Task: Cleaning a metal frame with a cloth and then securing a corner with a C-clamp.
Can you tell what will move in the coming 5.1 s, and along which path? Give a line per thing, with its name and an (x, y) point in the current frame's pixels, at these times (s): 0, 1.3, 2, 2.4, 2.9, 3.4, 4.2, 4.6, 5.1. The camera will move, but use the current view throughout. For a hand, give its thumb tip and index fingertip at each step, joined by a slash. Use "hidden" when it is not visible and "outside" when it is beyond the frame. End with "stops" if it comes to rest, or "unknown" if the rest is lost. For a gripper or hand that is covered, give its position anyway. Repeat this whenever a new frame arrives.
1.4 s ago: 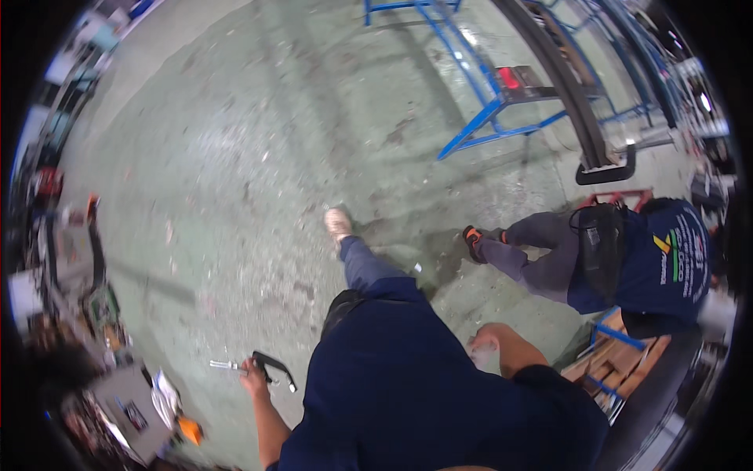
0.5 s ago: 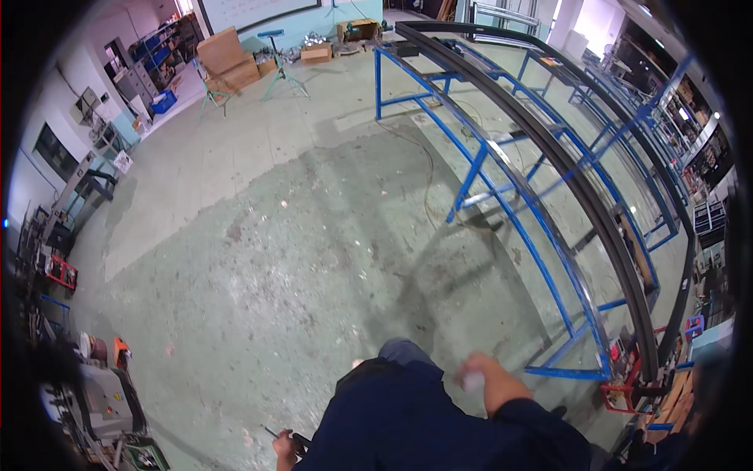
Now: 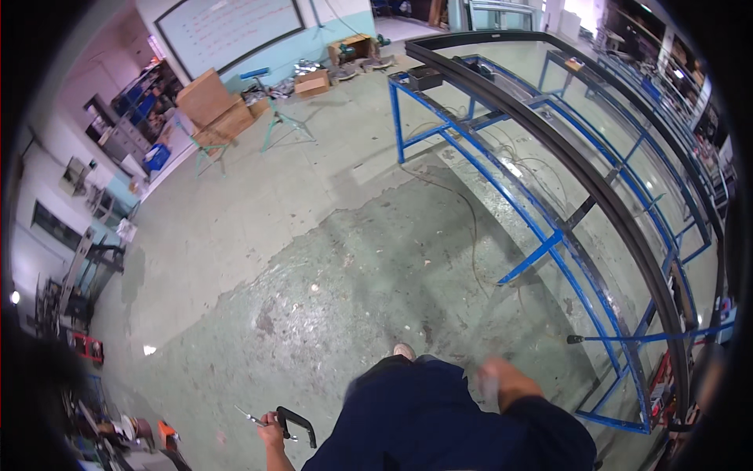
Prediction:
black C-clamp with steel screw: (287, 419) (260, 143) (303, 81) (324, 65) (345, 62) (377, 48) (398, 37) (395, 37) (388, 28)
gray square plate with dark smudges: (488, 385) (407, 88) (418, 99) (406, 87) (452, 71) (426, 34) (404, 40) (409, 34) (399, 27)
gray square plate with yellow stains: (488, 385) (418, 99) (426, 112) (416, 100) (458, 81) (450, 74) (437, 62) stops
left hand: (274, 420)/(280, 420) (247, 132)/(250, 137) (305, 73)/(305, 78) (324, 56)/(324, 60) (350, 54)/(348, 58) (381, 42)/(381, 47) (406, 32)/(413, 39) (411, 30)/(408, 36) (402, 23)/(397, 29)
right hand: (481, 374)/(483, 372) (413, 80)/(417, 86) (424, 93)/(424, 100) (422, 80)/(421, 87) (458, 62)/(460, 74) (431, 33)/(428, 34) (408, 40)/(414, 40) (414, 33)/(419, 32) (391, 43)/(401, 40)

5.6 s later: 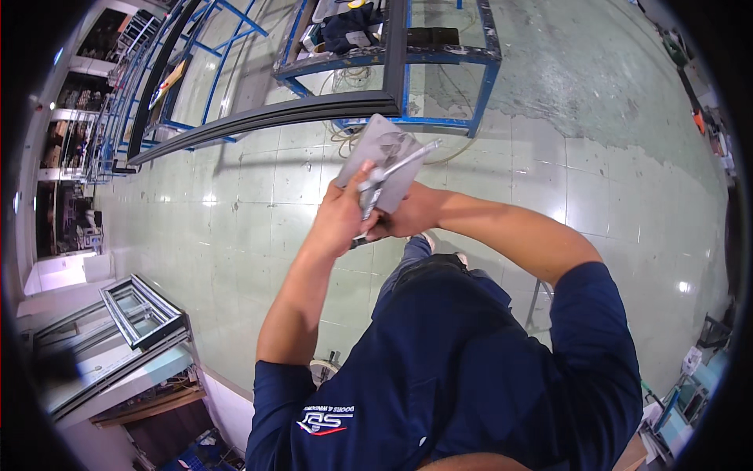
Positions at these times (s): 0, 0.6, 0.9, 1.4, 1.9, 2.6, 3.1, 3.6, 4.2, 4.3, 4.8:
black C-clamp with steel screw: (372, 212) (516, 192) (497, 142) (443, 125) (417, 93) (408, 91) (426, 101) (429, 102) (437, 145) (433, 145) (439, 152)
gray square plate with dark smudges: (382, 162) (394, 165) (402, 135) (414, 140) (415, 139) (420, 139) (417, 134) (434, 138) hidden hidden hidden
left hand: (364, 161)/(381, 179) (382, 157)/(386, 156) (398, 136)/(396, 131) (402, 137)/(402, 129) (404, 137)/(405, 128) (406, 132)/(417, 132) (399, 131)/(409, 128) (396, 133)/(409, 128) (403, 143)/(413, 143) (405, 145)/(413, 145) (410, 148)/(424, 151)
right hand: (371, 240)/(364, 229) (506, 196)/(512, 191) (490, 147)/(497, 146) (435, 127)/(446, 126) (408, 94)/(421, 100) (397, 95)/(409, 101) (396, 99)/(404, 100) (400, 97)/(403, 98) (369, 36)/(366, 33) (366, 41)/(358, 33) (360, 25)/(355, 29)

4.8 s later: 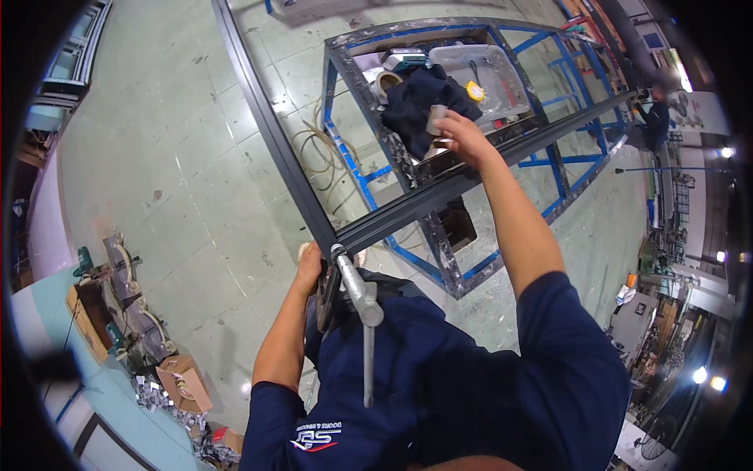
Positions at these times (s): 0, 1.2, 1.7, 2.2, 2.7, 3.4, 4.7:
black C-clamp with steel screw: (337, 268) (394, 241) (400, 245) (408, 242) (414, 243) (380, 253) (382, 253)
gray square plate with yellow stains: (438, 119) (354, 240) (331, 257) (341, 241) stops
left hand: (322, 241)/(330, 251) (332, 227)/(347, 230) (332, 226)/(347, 227) (330, 226)/(346, 226) stops
right hand: (441, 125)/(434, 114) (364, 230)/(369, 217) (383, 258)/(348, 218) (364, 260)/(358, 222) (380, 280)/(375, 226) (378, 293)/(376, 257) (375, 298)/(379, 270)

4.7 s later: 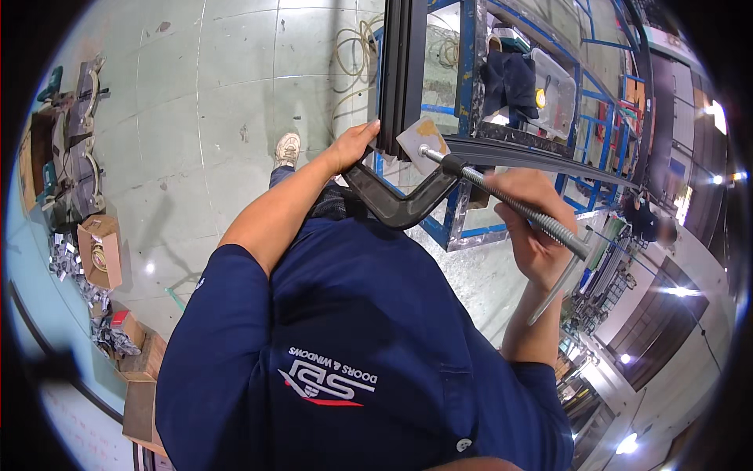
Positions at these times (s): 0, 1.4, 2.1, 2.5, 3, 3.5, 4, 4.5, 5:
gray square plate with dark smudges: (386, 157) hidden hidden hidden hidden hidden hidden (372, 137) (372, 137)
large dark metal window frame: (401, 89) (401, 89) (401, 89) (401, 89) (401, 89) (401, 89) (401, 89) (432, 130) (435, 132)
left hand: (378, 122)/(385, 131) (375, 122)/(381, 131) (373, 119)/(381, 142) (375, 119)/(381, 129) (374, 119)/(383, 131) (367, 117)/(379, 136) (419, 33)/(366, 15) (411, 41)/(409, 50) (410, 37)/(407, 45)
right hand: (485, 212)/(506, 189) (502, 193)/(511, 171) (635, 263)/(635, 200) (561, 232)/(540, 192) (570, 212)/(558, 197) (591, 207)/(567, 160) (508, 182)/(498, 178) (481, 142)/(473, 154) (493, 155)/(483, 168)

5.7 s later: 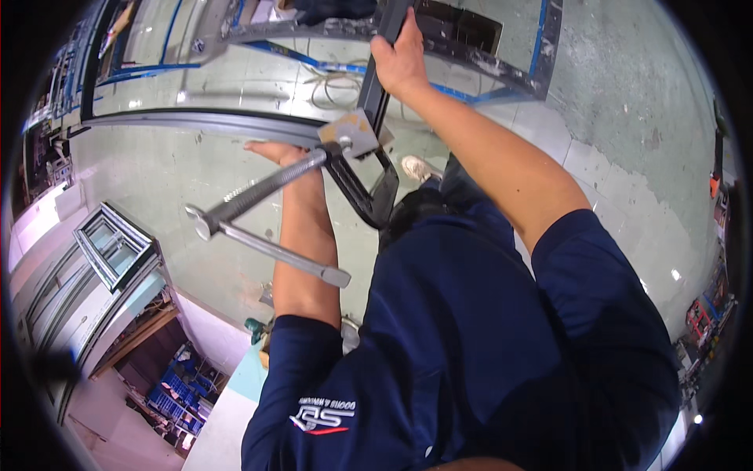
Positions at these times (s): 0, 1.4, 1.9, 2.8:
large dark metal window frame: (374, 88) (378, 87) (331, 102) (350, 89)
left hand: (243, 146)/(266, 102) (257, 113)/(273, 106) (310, 130)/(323, 121) (372, 136)/(402, 124)
right hand: (375, 39)/(413, 10) (386, 4)/outside (352, 35)/(236, 89) (400, 126)/(282, 155)

